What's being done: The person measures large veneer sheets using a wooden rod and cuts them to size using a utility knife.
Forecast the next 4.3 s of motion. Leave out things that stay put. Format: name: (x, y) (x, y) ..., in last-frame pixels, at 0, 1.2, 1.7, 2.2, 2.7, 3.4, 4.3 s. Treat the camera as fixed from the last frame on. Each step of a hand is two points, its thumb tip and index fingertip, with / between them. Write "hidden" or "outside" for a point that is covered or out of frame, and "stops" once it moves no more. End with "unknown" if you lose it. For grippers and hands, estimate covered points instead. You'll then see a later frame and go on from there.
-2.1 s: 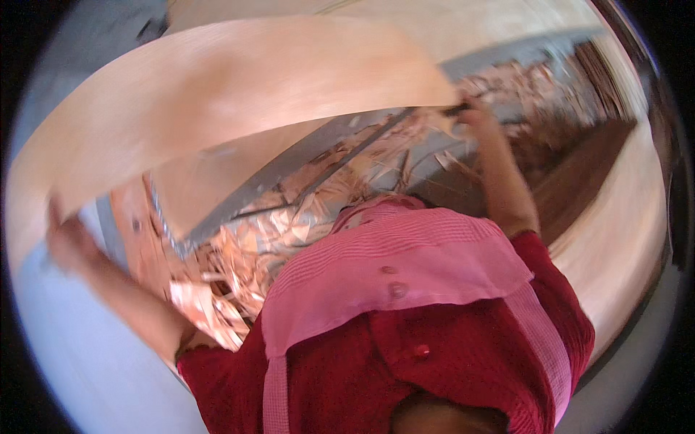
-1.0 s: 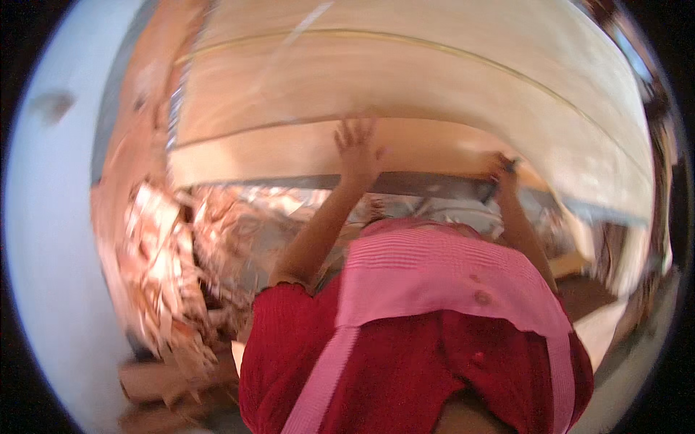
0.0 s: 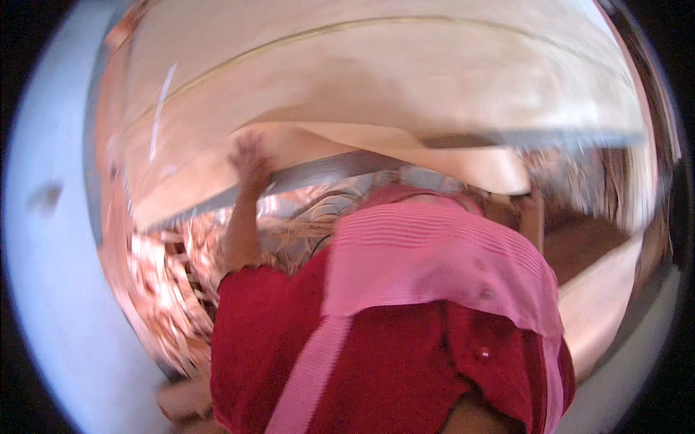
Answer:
long narrow veneer strip: (331, 139) (480, 107) (562, 105) (572, 110) (572, 117) (476, 121) (411, 130)
black utility knife: hidden (554, 128) (594, 124) (606, 131) (611, 136) (527, 126) (521, 125)
left hand: (272, 159)/(260, 136) (444, 135)/(439, 109) (420, 132)/(409, 107) (426, 140)/(425, 120) (422, 151)/(415, 129) (444, 153)/(434, 121) (392, 173)/(386, 153)
right hand: (527, 174)/(519, 169) (540, 143)/(541, 128) (595, 112)/(596, 110) (606, 128)/(606, 129) (612, 135)/(609, 136) (518, 120)/(510, 115) (510, 112)/(510, 110)

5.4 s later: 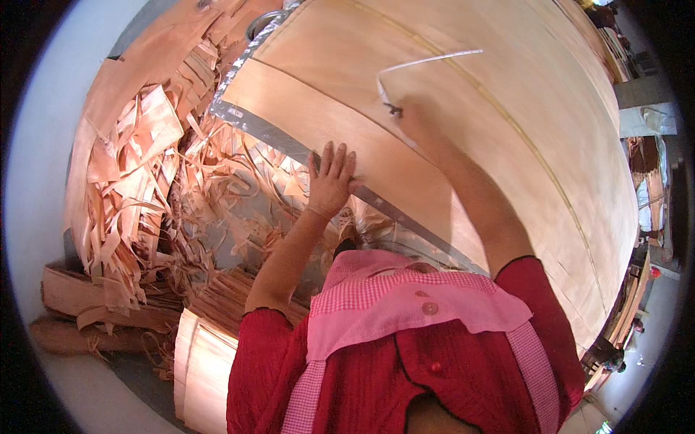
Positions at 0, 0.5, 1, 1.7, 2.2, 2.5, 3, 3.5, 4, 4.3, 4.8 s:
long narrow veneer strip: (407, 182) (408, 196) (497, 268) (500, 262) (426, 209) (378, 179) (346, 163) (358, 171) (404, 184) (412, 195) (439, 223)
black utility knife: (395, 112) (467, 99) (531, 266) (523, 272) (479, 192) (396, 162) (250, 77) (271, 89) (317, 120) (367, 147) (461, 207)
white paper tape strip: (402, 65) (455, 64) (449, 66) stops
left hand: (360, 182)/(353, 153) (340, 176)/(338, 154) (307, 131)/(304, 114) (309, 134)/(296, 106) (337, 139)/(322, 111) (270, 92)/(262, 83) (261, 96)/(247, 83) (263, 97)/(249, 84) (296, 122)/(287, 91) (301, 121)/(294, 93) (344, 148)/(336, 114)
right hand: (392, 113)/(402, 110) (464, 100)/(471, 106) (528, 268)/(541, 268) (521, 276)/(531, 276) (465, 192)/(471, 182) (383, 148)/(381, 153) (258, 82)/(258, 73) (279, 91)/(279, 88) (301, 120)/(306, 109) (350, 145)/(350, 132) (448, 199)/(445, 186)

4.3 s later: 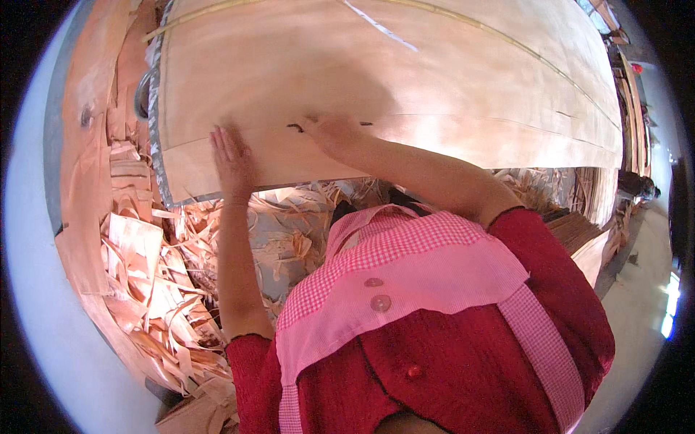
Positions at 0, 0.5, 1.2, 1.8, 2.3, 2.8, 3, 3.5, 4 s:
long narrow veneer strip: (396, 139) (436, 146) (501, 147) (527, 146) (509, 149) (504, 150) stops
black utility knife: (326, 126) (454, 121) (523, 130) (558, 140) stops
white paper tape strip: (375, 24) (375, 24) (375, 24) (375, 24) (375, 24) outside outside outside outside
left hand: (249, 146)/(223, 129) (305, 140)/(275, 117) (439, 128)/(427, 98) (474, 127)/(472, 102) (362, 56)/(359, 36) (363, 47)/(368, 41) (353, 45)/(359, 38) (342, 40)/(345, 28) (271, 44)/(257, 39)
right hand: (310, 136)/(300, 124) (432, 121)/(421, 110) (515, 130)/(505, 119) (551, 139)/(545, 129) (552, 142)/(545, 132) stops

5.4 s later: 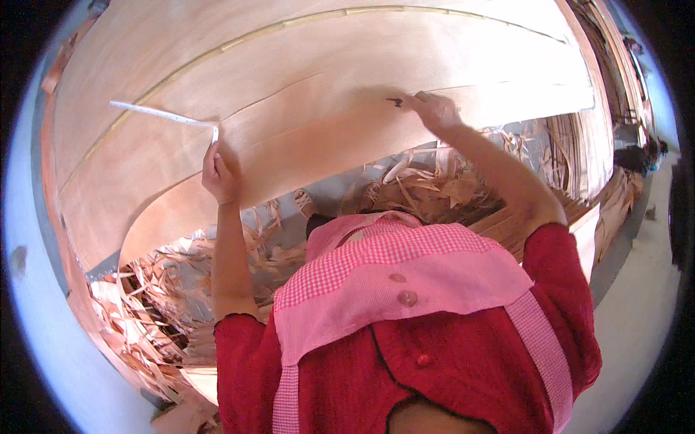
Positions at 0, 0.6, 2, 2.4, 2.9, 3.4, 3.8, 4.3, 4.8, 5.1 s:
long narrow veneer strip: (364, 132) (304, 149) (272, 166) (219, 185) (216, 187) (216, 189) (223, 187) (226, 180) (175, 211) (150, 225)
black utility knife: (402, 102) (376, 110) stops
white paper tape strip: (179, 118) (155, 127) (238, 206) (227, 183) (225, 175) (221, 174) (177, 193) (185, 204) (179, 201) (117, 248)
left hand: (217, 152)/(216, 141) (222, 152)/(221, 141) (216, 192)/(221, 178) (167, 191)/(166, 180) (172, 182)/(170, 179) (186, 183)/(175, 162) (185, 183)/(185, 168) (192, 200)/(195, 184) (134, 238)/(125, 224) (132, 236)/(127, 223)
right hand: (418, 104)/(396, 90) (250, 136)/(237, 126) (234, 179)/(232, 179) (237, 165)/(239, 173) (240, 169)/(241, 171) (238, 171)/(240, 167) (194, 187)/(199, 193) (199, 183)/(200, 186) (194, 184)/(199, 181) (133, 237)/(138, 238)

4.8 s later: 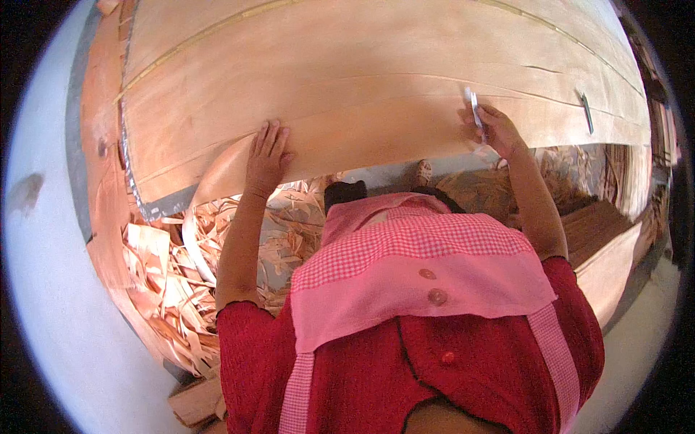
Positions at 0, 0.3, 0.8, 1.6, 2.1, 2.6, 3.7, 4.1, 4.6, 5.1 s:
long narrow veneer strip: (429, 126) (390, 131) (365, 133) (404, 130) (404, 130) (352, 141) (328, 146) (341, 138) stops
white paper tape strip: (477, 115) (330, 148) (315, 135) (351, 144) (220, 229) (154, 182) (153, 189) (183, 181) (199, 164) (297, 187)
left hand: (290, 155)/(285, 130) (293, 150)/(296, 128) (283, 132)/(292, 116) (291, 137)/(305, 120) (134, 165)/(127, 152) (151, 184)/(147, 170) (151, 183)/(150, 173) (149, 190)/(149, 182) (179, 174)/(173, 155) (183, 167)/(183, 152)
right hand: (480, 106)/(469, 105) (323, 146)/(326, 150) (318, 128)/(321, 134) (352, 130)/(361, 130) (214, 226)/(220, 223) (151, 186)/(153, 181) (152, 201)/(155, 201) (187, 190)/(191, 188) (197, 172)/(200, 174) (293, 195)/(296, 195)

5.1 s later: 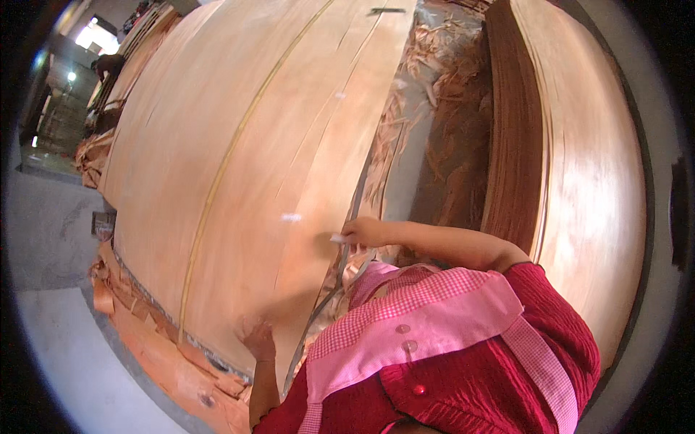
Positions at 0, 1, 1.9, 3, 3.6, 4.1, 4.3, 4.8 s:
black utility knife: (388, 11) (388, 11) (380, 18) (390, 19) outside outside outside outside
white paper tape strip: (342, 239) (383, 60) (361, 92) (377, 47) (377, 20) outside outside outside
left hand: (272, 324)/(262, 315) (350, 54)/(350, 46) (363, 107)/(371, 105) (379, 42)/(365, 36) (386, 17)/(373, 16) outside outside outside
right hand: (345, 244)/(349, 245) (353, 49)/(356, 55) (389, 20)/(381, 17) (391, 26)/(384, 31) outside outside outside outside

